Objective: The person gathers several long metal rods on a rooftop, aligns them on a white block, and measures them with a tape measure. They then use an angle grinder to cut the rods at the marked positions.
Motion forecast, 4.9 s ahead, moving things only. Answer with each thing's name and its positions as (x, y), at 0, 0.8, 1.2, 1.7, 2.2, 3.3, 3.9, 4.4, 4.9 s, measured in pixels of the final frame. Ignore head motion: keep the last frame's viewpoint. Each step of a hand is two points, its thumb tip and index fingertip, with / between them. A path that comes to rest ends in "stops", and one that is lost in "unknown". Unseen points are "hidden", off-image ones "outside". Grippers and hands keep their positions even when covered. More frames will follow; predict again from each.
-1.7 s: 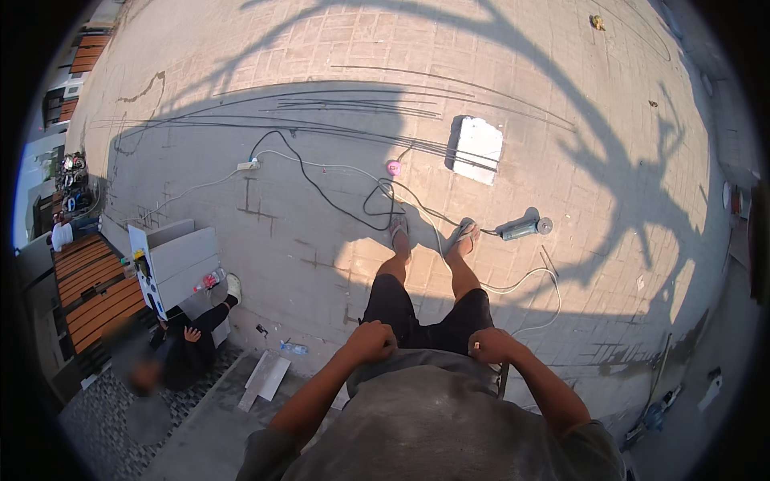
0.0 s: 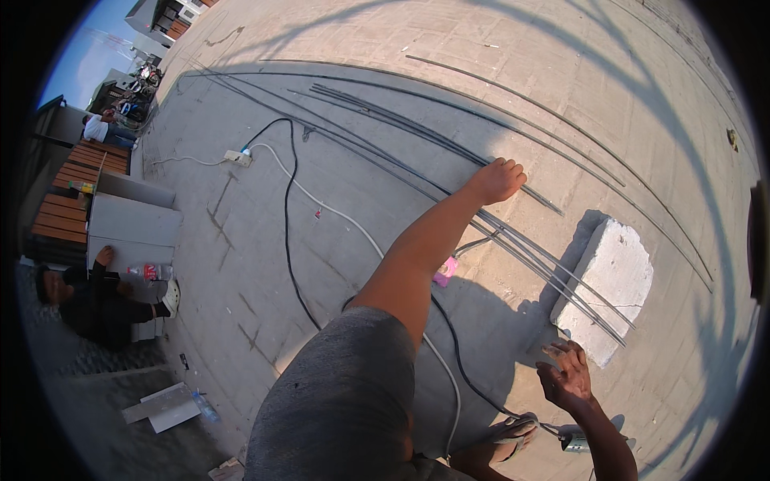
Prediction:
bundle of metal rods: (439, 138) (547, 218) (530, 241) (492, 248) (497, 198) (699, 251) (715, 294) (544, 330) (518, 353)
left hand: (516, 185)/(517, 182) (611, 287)/(615, 267) (585, 310)/(624, 253) (493, 242)/(474, 241) (534, 220)/(529, 241) (711, 384)/(645, 392) (706, 377)/(658, 383) unknown
right hand: (545, 373)/(542, 367) (591, 353)/(595, 335) (583, 321)/(613, 284) (559, 359)/(567, 375) (558, 364)/(566, 374) (545, 300)/(544, 295) (545, 306)/(547, 314) (542, 305)/(541, 308) (545, 316)/(543, 314)

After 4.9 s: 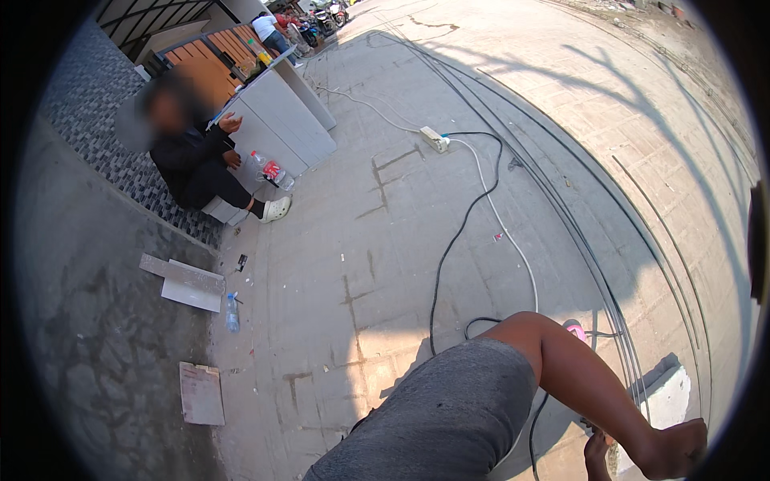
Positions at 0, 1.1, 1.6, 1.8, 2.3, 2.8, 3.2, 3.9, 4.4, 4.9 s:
bundle of metal rods: (592, 428) hidden (685, 441) hidden (693, 390) (660, 375) (644, 342) (644, 363) (639, 361) (640, 354)
right hand: (597, 419)/(594, 417) (594, 420)/(598, 413) (582, 416)/(594, 403) (582, 447)/(599, 431) outside unknown

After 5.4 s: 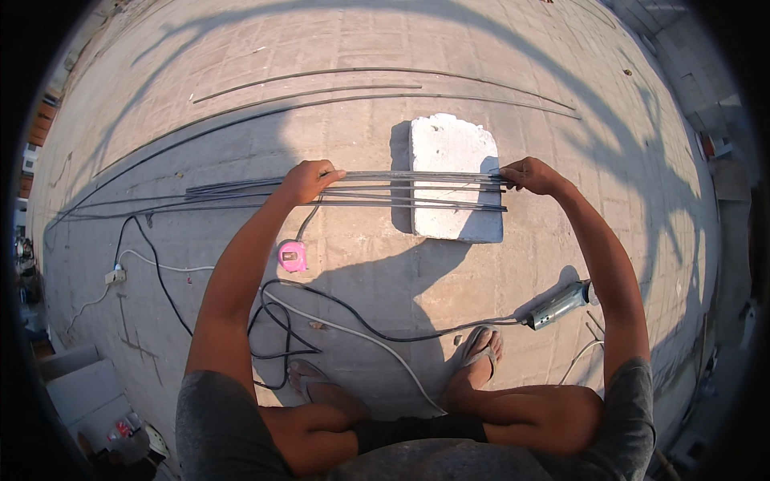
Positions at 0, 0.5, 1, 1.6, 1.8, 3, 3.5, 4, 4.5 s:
bundle of metal rods: (355, 177) (344, 176) (336, 177) (363, 177) (362, 179) (338, 177) (334, 176) (320, 176) (325, 177)
left hand: (344, 174)/(333, 179) (344, 171)/(333, 175) (356, 191)/(349, 161) (351, 185)/(364, 167) (350, 181)/(362, 168) (357, 182)/(367, 150) (370, 185)/(357, 143) (216, 171)/(205, 191) (238, 186)/(241, 187)
right hand: (501, 171)/(504, 179) (501, 176)/(507, 176) (505, 179)/(507, 178) (500, 180)/(502, 175) (499, 179)/(501, 175) (448, 209)/(465, 166) (439, 225)/(451, 176) (442, 225)/(455, 177) (466, 206)/(460, 186)

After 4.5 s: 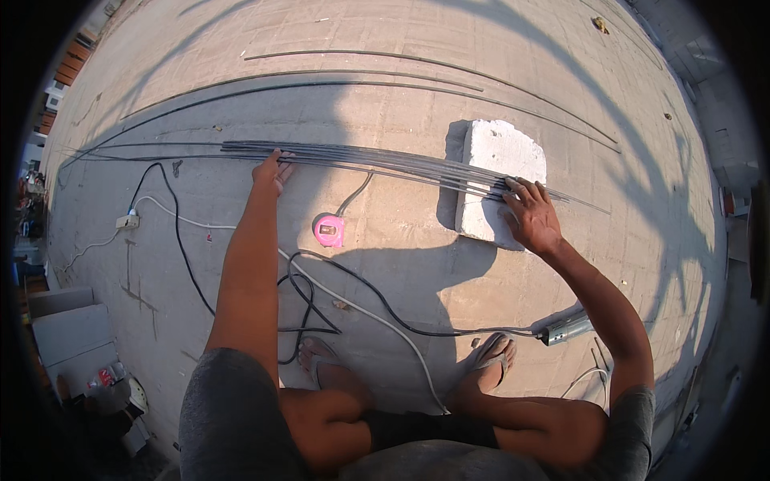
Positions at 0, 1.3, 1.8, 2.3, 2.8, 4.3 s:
bundle of metal rods: (375, 158) (386, 158) (377, 158) (366, 155) (378, 159) (403, 161)
left hand: (278, 150)/(281, 152) (275, 151)/(279, 154) (279, 143)/(291, 146) (285, 144)/(303, 138) (278, 143)/(297, 140) (262, 150)/(281, 160)
right hand: (508, 214)/(507, 194) (510, 214)/(503, 205) (510, 199)/(501, 173) (515, 201)/(503, 180) (512, 200)/(497, 177) (547, 175)/(548, 164)

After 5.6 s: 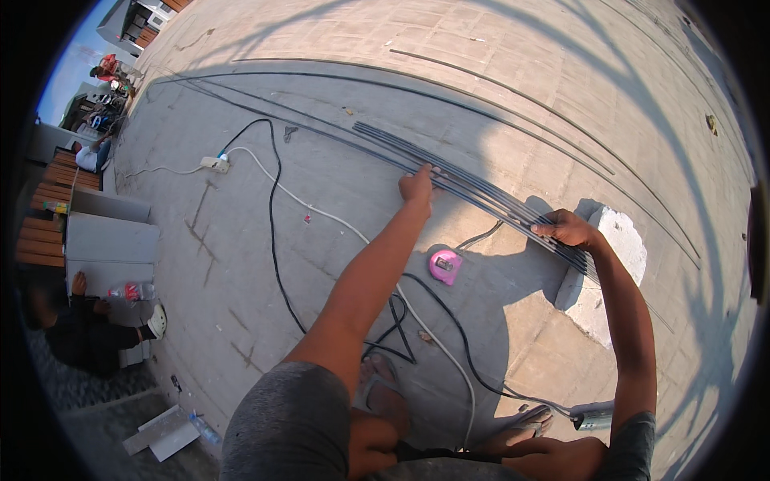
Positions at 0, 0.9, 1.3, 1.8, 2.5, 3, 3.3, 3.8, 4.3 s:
bundle of metal rods: (487, 189) (717, 226) hidden (677, 301) (641, 307) (639, 299) stops
left hand: (429, 164)/(430, 169) (478, 151)/(453, 146) (697, 363)/(713, 303) (663, 303)/(657, 280) (617, 277)/(621, 269) stops
right hand: (532, 229)/(542, 235) (717, 243)/(705, 245) unknown

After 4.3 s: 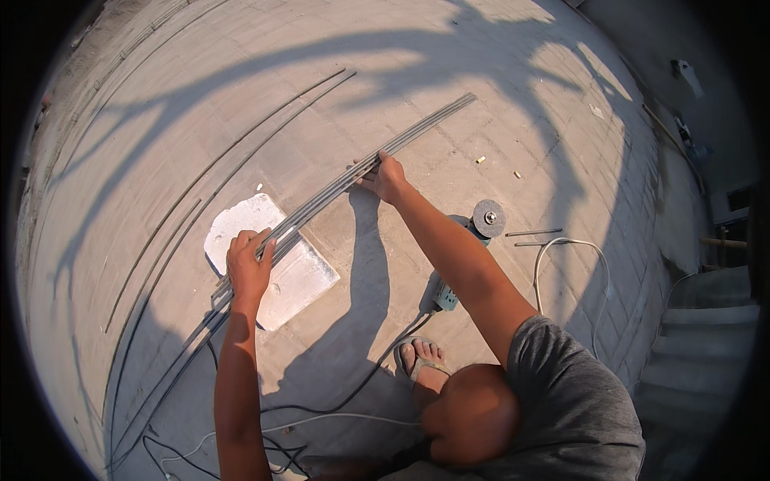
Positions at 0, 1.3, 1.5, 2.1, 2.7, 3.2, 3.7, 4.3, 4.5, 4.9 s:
bundle of metal rods: (337, 186) (312, 193) stops
pink and teal tape measure: hidden (233, 404) (232, 404) (270, 392) (265, 385) (267, 359) (280, 375) (272, 352) (287, 348) (252, 369)
left hand: (271, 245)/(267, 232) (245, 415)/(233, 394) (242, 413)/(225, 394) (287, 400)/(259, 364) (265, 377)/(258, 337) (276, 362)/(275, 329) (285, 364)/(276, 339) (284, 349)/(270, 326) (302, 358)/(282, 333) (262, 364)/(262, 359)
right hand: (384, 152)/(364, 159) (396, 142)/(394, 153) (408, 146)/(403, 150) (291, 403)/(270, 379) (279, 382)/(257, 371) (284, 344)/(268, 326) (278, 361)/(291, 351) (288, 350)/(288, 339) (302, 346)/(299, 337) (330, 165)/(332, 165)

